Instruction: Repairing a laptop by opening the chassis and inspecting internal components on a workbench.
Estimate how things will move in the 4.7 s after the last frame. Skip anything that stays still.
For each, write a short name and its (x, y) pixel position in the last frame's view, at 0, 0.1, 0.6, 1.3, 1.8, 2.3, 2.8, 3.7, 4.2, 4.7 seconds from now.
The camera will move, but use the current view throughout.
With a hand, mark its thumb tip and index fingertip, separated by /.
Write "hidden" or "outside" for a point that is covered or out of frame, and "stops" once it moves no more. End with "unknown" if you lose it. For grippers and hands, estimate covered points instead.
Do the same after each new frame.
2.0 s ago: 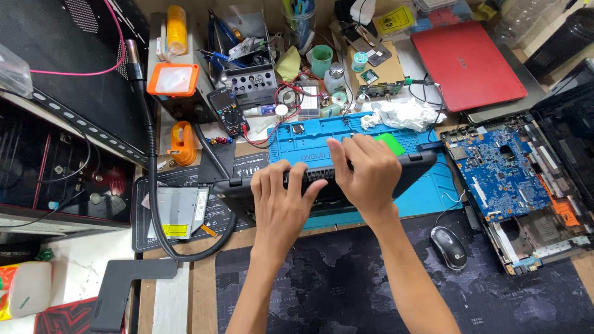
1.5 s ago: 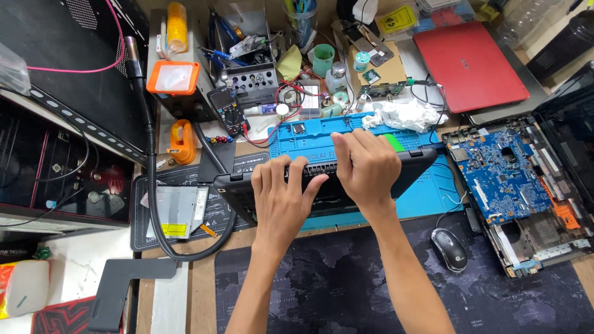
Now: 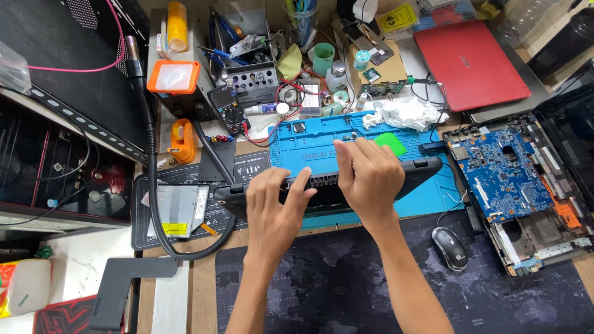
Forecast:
black laptop: (329, 191) (329, 192) (330, 194) (332, 201) (333, 206) (332, 205) (332, 203) (328, 195) stops
left hand: (316, 191)/(308, 171) (300, 192)/(293, 173) (245, 203)/(240, 198) (240, 215)/(240, 205) (234, 219)/(236, 207) (233, 215)/(236, 205) (282, 216)/(266, 199) (280, 196)/(265, 186) stops
right hand: (335, 141)/(344, 163) (336, 143)/(343, 163) (341, 148)/(349, 172) (340, 162)/(354, 188) (346, 173)/(355, 195) (343, 169)/(354, 191) (343, 168)/(354, 190) (405, 152)/(395, 162) (474, 148)/(421, 169) (447, 169)/(438, 165)

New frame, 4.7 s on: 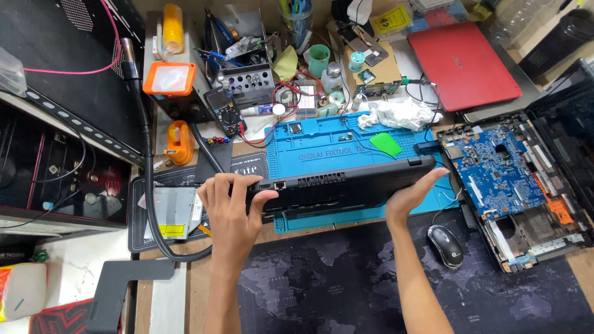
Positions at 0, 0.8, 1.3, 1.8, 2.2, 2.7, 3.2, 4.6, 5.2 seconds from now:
black laptop: (324, 190) (322, 188) (314, 199) (317, 197) (317, 194) (320, 193) (318, 181) (314, 162) (311, 161)
left hand: (277, 192)/(260, 184) (323, 188)/(300, 166) (441, 170)/(421, 157) (446, 167)/(425, 160) (419, 177)/(408, 152) (237, 204)/(217, 187) (233, 205)/(251, 216) (241, 187)/(251, 194) (243, 184)/(253, 197)
right hand: (441, 167)/(432, 163) (422, 186)/(424, 177) (403, 188)/(420, 179) (413, 191)/(417, 180) (415, 193)/(408, 178) (413, 192)/(404, 177) (413, 179)/(394, 181) (403, 155)/(372, 176) (390, 162)/(380, 187)

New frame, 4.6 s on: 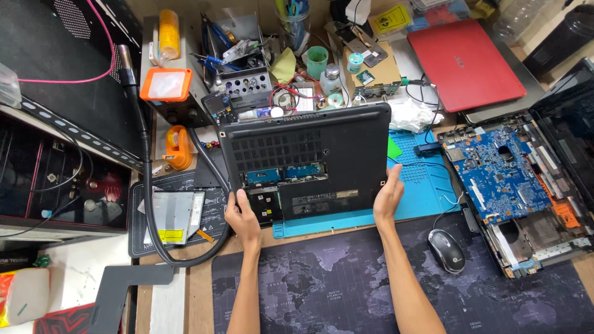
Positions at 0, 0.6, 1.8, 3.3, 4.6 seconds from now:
black laptop: (310, 167) (307, 166) (308, 168) (315, 220) (313, 189)
left hand: (238, 192)/(249, 199) (240, 190)/(249, 202) (241, 194)/(249, 203) (248, 237)/(253, 252) (236, 211)/(224, 196)
right hand: (400, 161)/(369, 182) (388, 166)/(378, 192) (384, 168)/(375, 186) (384, 217)/(380, 220) (397, 197)/(401, 180)

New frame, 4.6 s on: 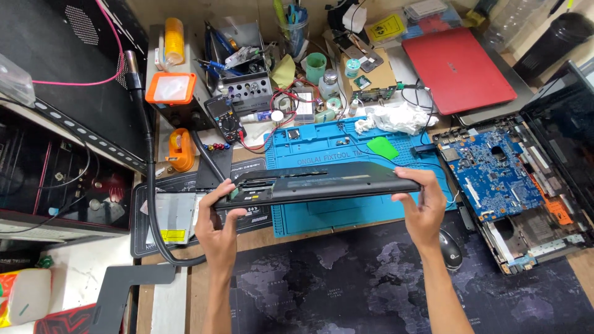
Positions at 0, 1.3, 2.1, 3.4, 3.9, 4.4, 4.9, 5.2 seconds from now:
black laptop: (316, 184) (316, 176) (316, 170) (315, 163) (316, 167) stops
left hand: (242, 205)/(230, 191) (302, 193)/(296, 174) (313, 180)/(300, 166) (311, 173)/(299, 156) (312, 177)/(299, 160) (312, 180)/(299, 163) (278, 183)/(260, 162) (236, 182)/(233, 165)
right hand: (397, 191)/(400, 176) (447, 147)/(404, 170) (401, 138)/(380, 162) (318, 168)/(326, 155) (387, 149)/(377, 157) (451, 147)/(401, 163) (450, 140)/(400, 161) (448, 134)/(400, 158)

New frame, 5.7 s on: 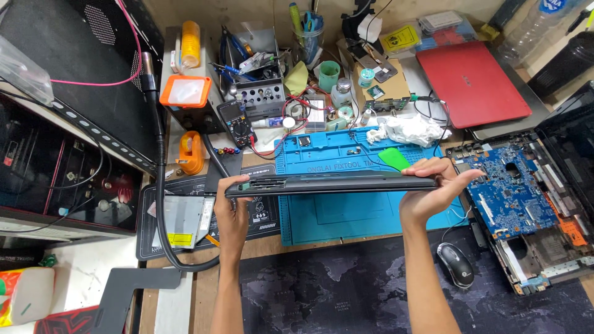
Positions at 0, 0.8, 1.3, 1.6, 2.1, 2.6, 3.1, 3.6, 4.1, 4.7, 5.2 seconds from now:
black laptop: (331, 183) (330, 184) (326, 193) (325, 207) (324, 217) (327, 217) (324, 218) (323, 222) stops
left hand: (249, 195)/(247, 180) (249, 192)/(247, 182) (245, 201)/(247, 193) (246, 222)/(249, 209) (248, 245)/(247, 226) (247, 265)/(252, 230) (272, 272)/(254, 233) (276, 282)/(260, 246) (277, 284)/(262, 246) (292, 223)/(273, 197) (294, 203)/(285, 181)
right hand: (478, 176)/(425, 180) (414, 186)/(396, 171) (414, 192)/(395, 175) (418, 189)/(389, 180) (394, 188)/(385, 189) (390, 190)/(387, 188) (390, 190)/(388, 188) (380, 199)/(384, 195) (378, 198)/(382, 198) (344, 208)/(354, 184) (331, 201)/(342, 176)

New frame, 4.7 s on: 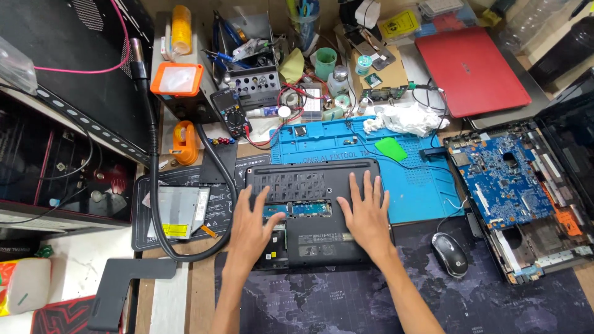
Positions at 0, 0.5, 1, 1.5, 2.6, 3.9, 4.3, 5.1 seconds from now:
blue-handled screwdriver: hidden hidden hidden hidden (287, 146) (349, 175) (353, 166) (354, 169)
left hand: (287, 214)/(268, 188) (289, 194)/(281, 172) (275, 179)/(269, 161) (274, 178)/(266, 165) (272, 180)/(266, 164) (272, 179)/(266, 164) (272, 181)/(266, 164) (287, 169)/(280, 161)
right hand: (339, 199)/(350, 176) (327, 192)/(338, 167) (288, 183)/(290, 165) (239, 136)/(225, 106) (280, 159)/(279, 150) (348, 171)/(353, 192) (357, 168)/(354, 189) (360, 165)/(355, 187)

